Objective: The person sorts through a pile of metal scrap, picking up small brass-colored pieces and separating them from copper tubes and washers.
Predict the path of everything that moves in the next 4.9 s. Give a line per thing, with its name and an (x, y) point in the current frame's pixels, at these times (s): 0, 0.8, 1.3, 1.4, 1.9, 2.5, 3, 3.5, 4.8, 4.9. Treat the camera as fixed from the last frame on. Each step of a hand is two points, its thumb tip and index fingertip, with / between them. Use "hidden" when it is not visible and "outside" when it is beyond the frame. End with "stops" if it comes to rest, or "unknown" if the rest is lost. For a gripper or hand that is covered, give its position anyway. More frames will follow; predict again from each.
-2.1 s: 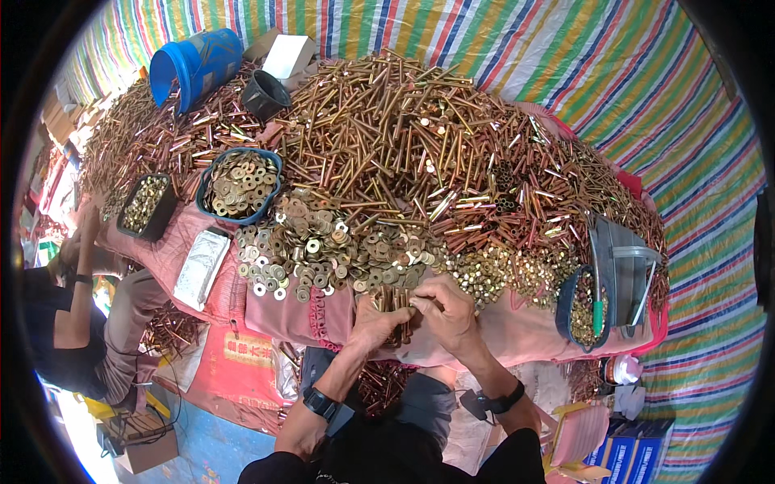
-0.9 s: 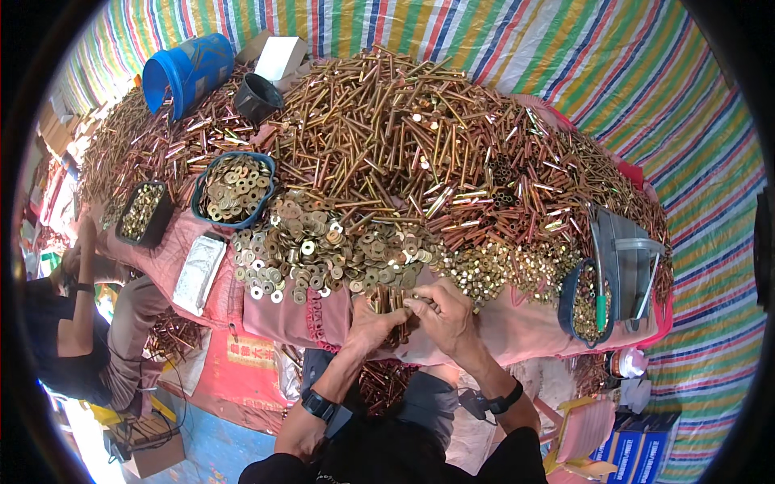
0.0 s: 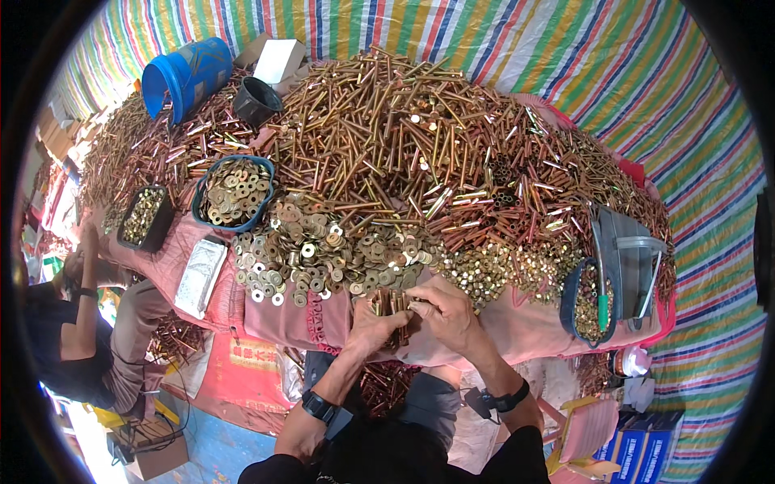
bundle of brass-colored bolts: (390, 312) (390, 313) (390, 314) (390, 314) (389, 314) (380, 310) (377, 320) (377, 322) (385, 315) (385, 315)
left hand: (409, 313)/(406, 303) (409, 316)/(406, 303) (410, 318)/(405, 302) (408, 317)/(404, 303) (409, 319)/(404, 302) (402, 306)/(396, 293) (401, 321)/(393, 306) (401, 324)/(392, 314) (407, 317)/(401, 309) (406, 317)/(401, 309)
right hand: (415, 305)/(414, 293) (411, 308)/(413, 296) (401, 313)/(418, 299) (403, 313)/(417, 298) (405, 316)/(422, 302) (431, 313)/(434, 311) (408, 289)/(418, 285) (408, 291)/(416, 288) (457, 248)/(449, 240) (456, 248)/(450, 240)

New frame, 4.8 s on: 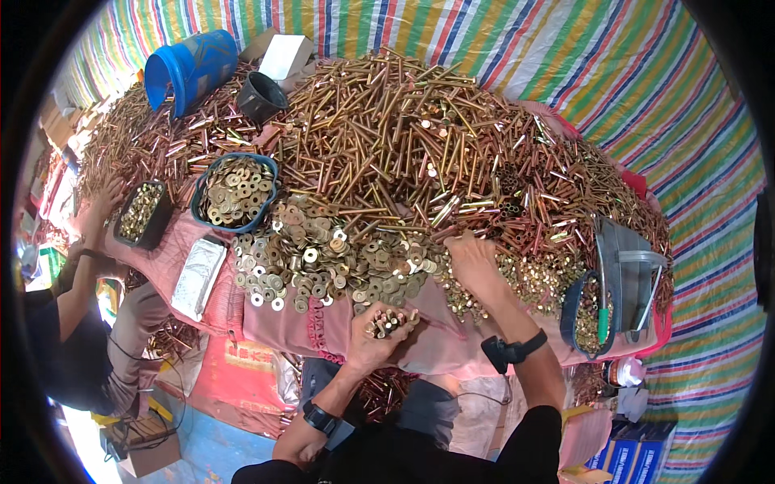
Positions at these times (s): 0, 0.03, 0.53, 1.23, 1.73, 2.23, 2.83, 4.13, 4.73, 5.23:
handful of copper-colored tubes: (458, 238) (457, 237) (445, 297) (441, 292) (440, 296) (423, 318) hidden hidden hidden hidden
right hand: (461, 257)/(453, 248) (460, 256)/(454, 249) (454, 288)/(455, 281) (448, 283)/(454, 264) (433, 294)/(443, 276) (419, 320)/(423, 306) (442, 297)/(441, 287) (424, 317)/(422, 303) (418, 318)/(425, 307) (423, 320)/(424, 309)

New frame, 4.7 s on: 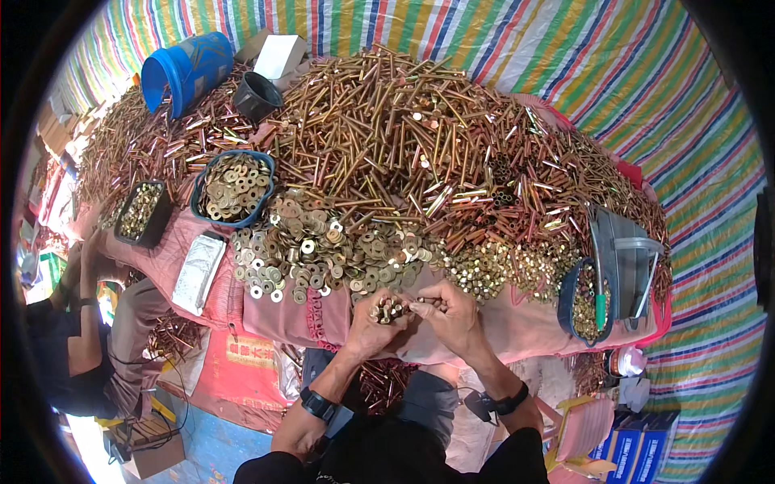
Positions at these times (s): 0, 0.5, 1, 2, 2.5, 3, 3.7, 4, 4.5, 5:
bolt with copper-colored sleeve: hidden hidden hidden hidden hidden hidden hidden (420, 324) (412, 344) hidden
right hand: (415, 306)/(421, 295) (420, 307)/(420, 296) (414, 308)/(423, 298) (418, 309)/(422, 300) (417, 309)/(423, 301) (411, 311)/(424, 302) (420, 306)/(432, 300) (422, 305)/(431, 284) (410, 344)/(414, 314) (414, 270)/(419, 265)

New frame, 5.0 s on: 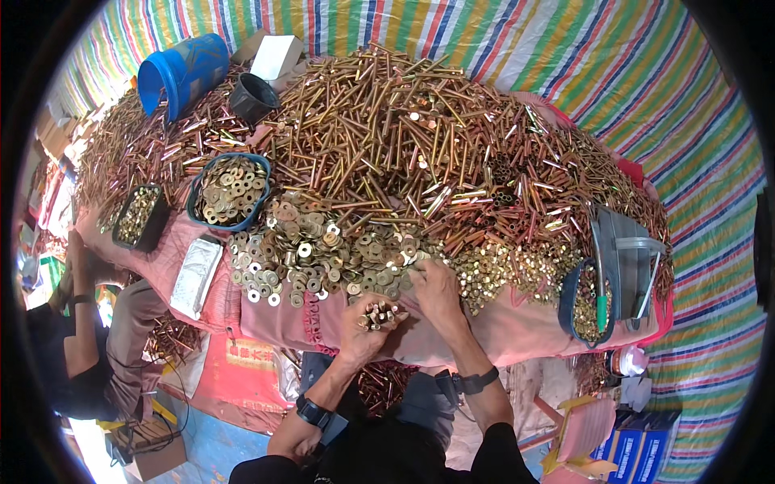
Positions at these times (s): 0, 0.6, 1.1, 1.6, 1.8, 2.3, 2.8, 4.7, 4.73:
right hand: (413, 272)/(418, 267) (415, 283)/(414, 270) (413, 285)/(416, 276) (426, 281)/(423, 283) (417, 301)/(417, 308) (446, 281)/(450, 274) (458, 244)/(456, 238) (413, 310)/(415, 290) (412, 311)/(414, 292)

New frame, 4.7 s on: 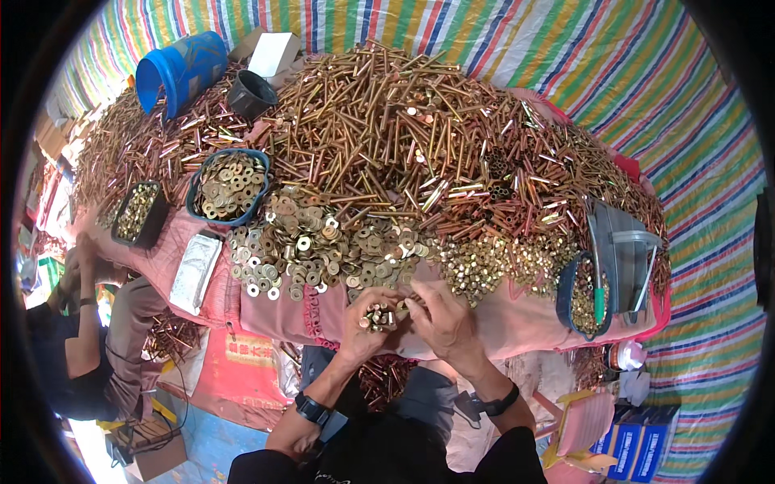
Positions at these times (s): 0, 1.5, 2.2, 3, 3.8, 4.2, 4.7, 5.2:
right hand: (411, 303)/(412, 284) (411, 306)/(409, 289) (401, 309)/(410, 294) (416, 296)/(426, 292) (411, 277)/(415, 276) (409, 293)/(412, 293) (467, 244)/(467, 236) (481, 238)/(473, 236)

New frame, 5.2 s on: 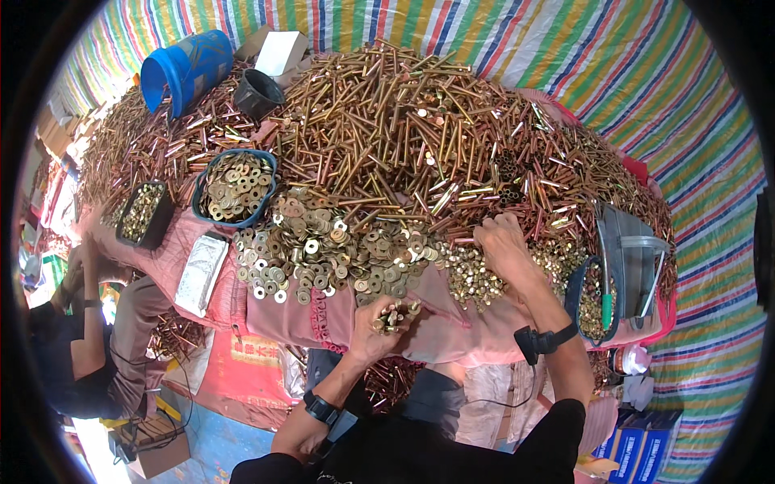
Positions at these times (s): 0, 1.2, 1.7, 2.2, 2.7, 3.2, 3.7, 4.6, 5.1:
small brass nuts: hidden hidden hidden hidden (453, 278) (448, 284) (422, 312) (423, 313) (418, 319)
right hand: (490, 242)/(482, 239) (419, 312)/(407, 291) (462, 298)/(464, 286) (454, 293)/(462, 285) (445, 286)/(452, 282) (444, 285)/(443, 276) (425, 311)/(422, 304) (417, 319)/(421, 302) (419, 327)/(415, 312)

